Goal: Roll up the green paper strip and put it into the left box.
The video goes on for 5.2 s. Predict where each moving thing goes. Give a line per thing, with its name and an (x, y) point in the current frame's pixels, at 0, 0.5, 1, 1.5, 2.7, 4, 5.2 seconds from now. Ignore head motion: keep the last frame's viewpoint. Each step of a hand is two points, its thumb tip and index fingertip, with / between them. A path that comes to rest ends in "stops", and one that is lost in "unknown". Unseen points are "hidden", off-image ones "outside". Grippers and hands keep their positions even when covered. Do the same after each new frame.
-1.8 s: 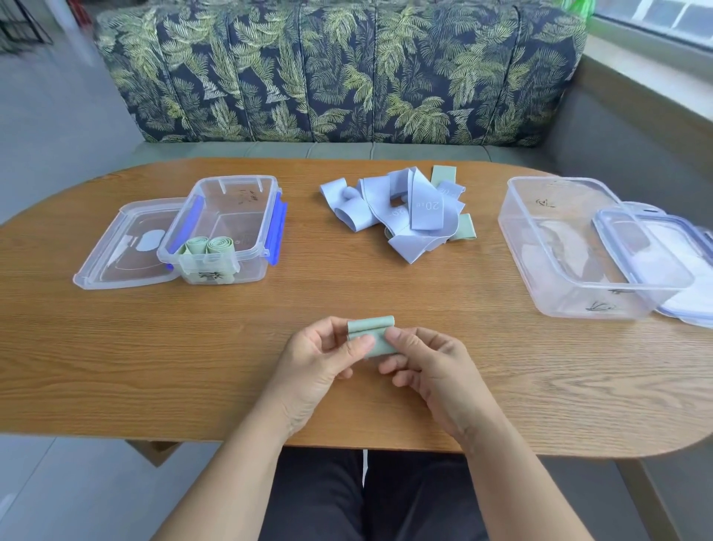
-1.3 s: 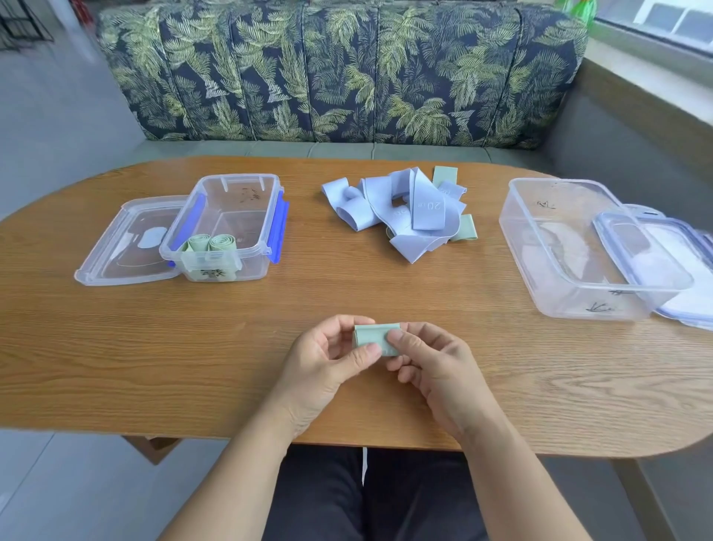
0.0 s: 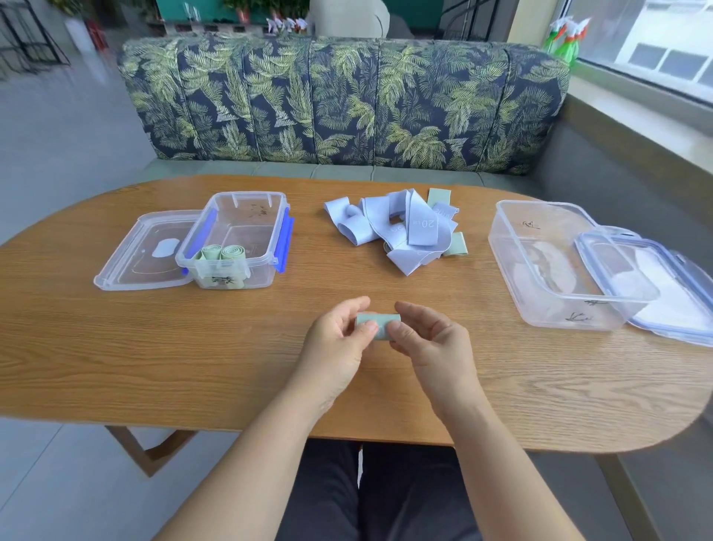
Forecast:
rolled green strip: (378, 323) (385, 306) (380, 292) (356, 290) (254, 222) (246, 264) (248, 261)
left hand: (372, 323)/(372, 299) (373, 314)/(354, 284) (368, 292)/(353, 268) (337, 277)/(345, 273) (227, 238)/(221, 246) (234, 248)/(219, 244) (246, 249)/(232, 251)
right hand: (389, 325)/(394, 307) (403, 307)/(406, 274) (396, 301)/(404, 266) (363, 297)/(370, 267) (266, 230)/(262, 213) (238, 254)/(247, 249) (255, 245)/(255, 244)

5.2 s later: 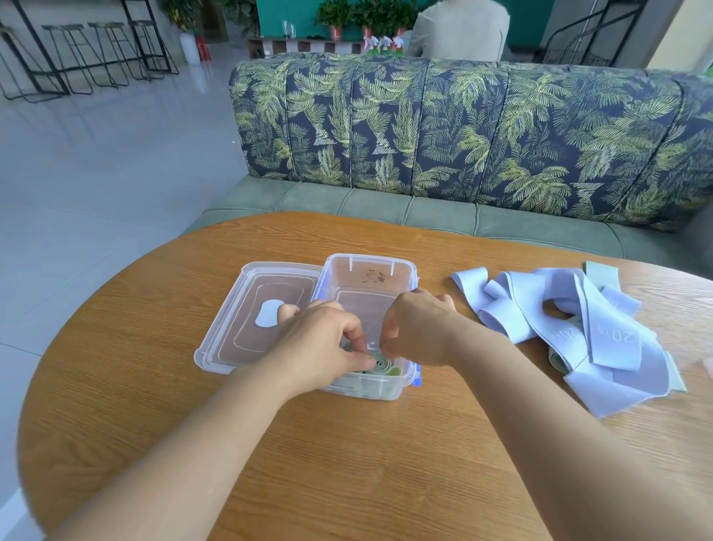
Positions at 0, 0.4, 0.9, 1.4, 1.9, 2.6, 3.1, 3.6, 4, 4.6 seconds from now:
green paper strip: (675, 375) (675, 375) (675, 375) (675, 375) (675, 375) (702, 314) (666, 332) (710, 289) outside outside
bunch of pale blue strips: (570, 329) (570, 329) (570, 329) (570, 329) (570, 329) (579, 312) (565, 305) (548, 310) (565, 307) (551, 308)
left hand: (383, 353)/(364, 353) (379, 331)/(356, 336) (412, 311)/(397, 318) (536, 407)/(515, 369) (541, 440)/(515, 366) (629, 405)/(628, 358) (612, 316)/(584, 333) (552, 319)/(564, 322) (595, 302)/(593, 316) (712, 435)/outside
right hand: (387, 339)/(383, 334) (386, 322)/(381, 331) (462, 303)/(450, 309) (663, 395)/(653, 405) (689, 389)/(686, 385) (692, 322)/(700, 332) (678, 305)/(683, 320) outside outside outside/(702, 506)

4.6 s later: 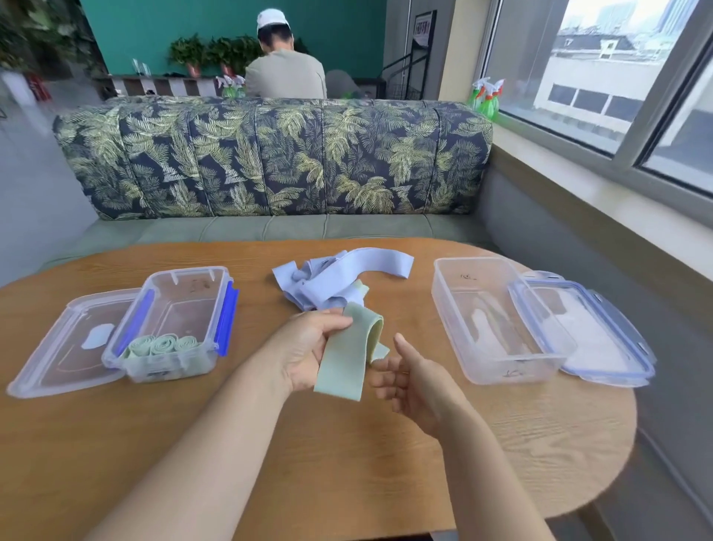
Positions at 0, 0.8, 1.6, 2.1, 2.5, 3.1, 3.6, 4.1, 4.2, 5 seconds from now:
green paper strip: (351, 346) (377, 383) (385, 385) stops
left hand: (353, 323)/(364, 317) (365, 395)/(356, 374) (355, 397)/(356, 381) (356, 406)/(365, 403) (383, 482)/(384, 468) (388, 475)/(389, 474) (385, 464)/(379, 465) (386, 466)/(384, 472) stops
right hand: (390, 335)/(372, 368) (402, 339)/(387, 320) (409, 380)/(401, 349) (420, 403)/(411, 381) (406, 461)/(410, 464) (397, 477)/(397, 475) (396, 463)/(408, 474) (397, 465)/(415, 469) (397, 464)/(415, 469) (399, 468)/(397, 465)

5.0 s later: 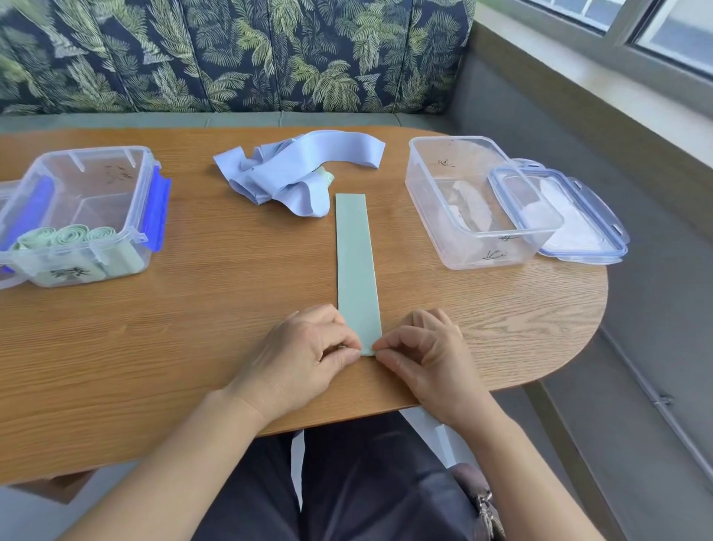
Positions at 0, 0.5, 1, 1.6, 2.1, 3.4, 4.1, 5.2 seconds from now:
left hand: (361, 351)/(360, 352) (365, 326)/(350, 336) (365, 327)/(350, 334) (361, 338)/(365, 334) (357, 320)/(351, 330) (353, 318)/(352, 303) (348, 305)/(347, 303) (360, 302)/(350, 301)
right hand: (374, 349)/(371, 348) (373, 338)/(381, 345) (375, 342)/(397, 341) (372, 345)/(374, 339) (374, 322)/(383, 332) (368, 313)/(362, 313) (374, 307)/(385, 327) (383, 296)/(394, 310)

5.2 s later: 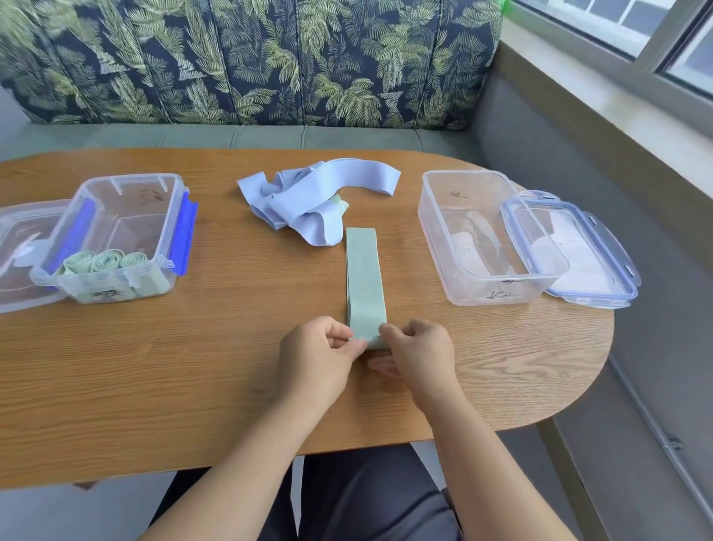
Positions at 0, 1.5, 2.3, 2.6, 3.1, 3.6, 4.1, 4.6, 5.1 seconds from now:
green paper strip: (365, 292) (358, 315) (355, 319) (355, 321) (358, 322) (345, 321) stops
left hand: (363, 336)/(355, 335) (360, 318)/(361, 340) (352, 337)/(351, 339) (351, 327)/(353, 340) (354, 353)/(359, 318) (337, 325)/(343, 324) (342, 332)/(347, 331) (341, 323)/(346, 332) (335, 336)/(351, 319)
right hand: (386, 330)/(396, 345) (370, 345)/(364, 346) (381, 329)/(366, 346) (368, 344)/(362, 349) (369, 335)/(369, 354) (356, 343)/(354, 353) (364, 331)/(362, 359) (359, 336)/(349, 335) (364, 340)/(342, 342)

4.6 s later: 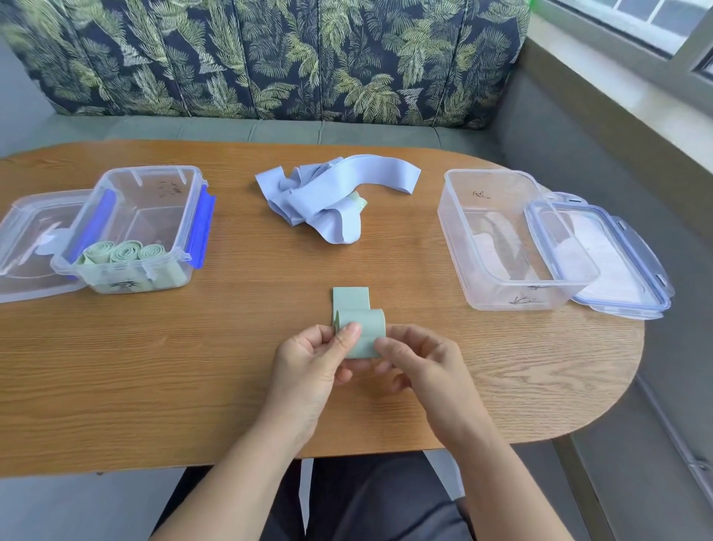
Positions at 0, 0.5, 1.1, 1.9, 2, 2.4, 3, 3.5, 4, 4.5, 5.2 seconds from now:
left hand: (359, 324)/(363, 334) (352, 337)/(368, 320) (355, 329)/(368, 323) (347, 315)/(371, 327) (347, 316)/(370, 328) (358, 338)/(373, 329) (358, 337)/(364, 343) (356, 345)/(368, 330) (364, 340)/(369, 326) (361, 339)/(372, 343) (371, 345)/(368, 333)
right hand: (377, 338)/(367, 337) (381, 343)/(359, 344) (370, 341)/(382, 332) (366, 346)/(358, 335) (366, 343)/(356, 339) (369, 341)/(357, 361) (357, 339)/(355, 369) (371, 329)/(368, 365) (369, 354)/(365, 342) (371, 345)/(363, 353) (370, 347)/(367, 349)

